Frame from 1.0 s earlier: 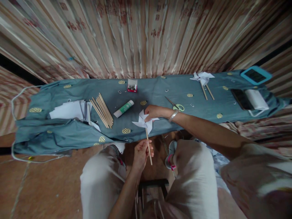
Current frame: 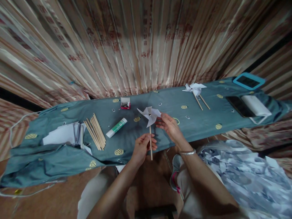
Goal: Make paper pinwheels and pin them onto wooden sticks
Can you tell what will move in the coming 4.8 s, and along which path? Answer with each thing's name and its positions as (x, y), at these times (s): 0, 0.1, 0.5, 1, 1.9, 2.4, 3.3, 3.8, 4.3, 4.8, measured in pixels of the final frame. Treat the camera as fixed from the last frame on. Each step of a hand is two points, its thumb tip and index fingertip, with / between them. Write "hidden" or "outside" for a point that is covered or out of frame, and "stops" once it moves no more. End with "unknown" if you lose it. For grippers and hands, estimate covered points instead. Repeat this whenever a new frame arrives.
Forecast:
white paper pinwheel on a wooden stick: (150, 119) (149, 118) (149, 115) (146, 113) (149, 115) (147, 115) (144, 114) (144, 113) (148, 115) (146, 114)
left hand: (153, 134)/(154, 137) (152, 133)/(153, 135) (152, 130)/(153, 132) (151, 128)/(151, 129) (152, 130)/(153, 133) (150, 130)/(151, 132) stops
right hand: (160, 115)/(158, 115) (161, 115)/(158, 117) (161, 112)/(159, 117) (152, 119)/(152, 122) (164, 109)/(164, 109) (159, 112)/(160, 113) (149, 119)/(151, 122) (154, 115)/(155, 123) (160, 112)/(160, 114) (155, 116)/(156, 119)

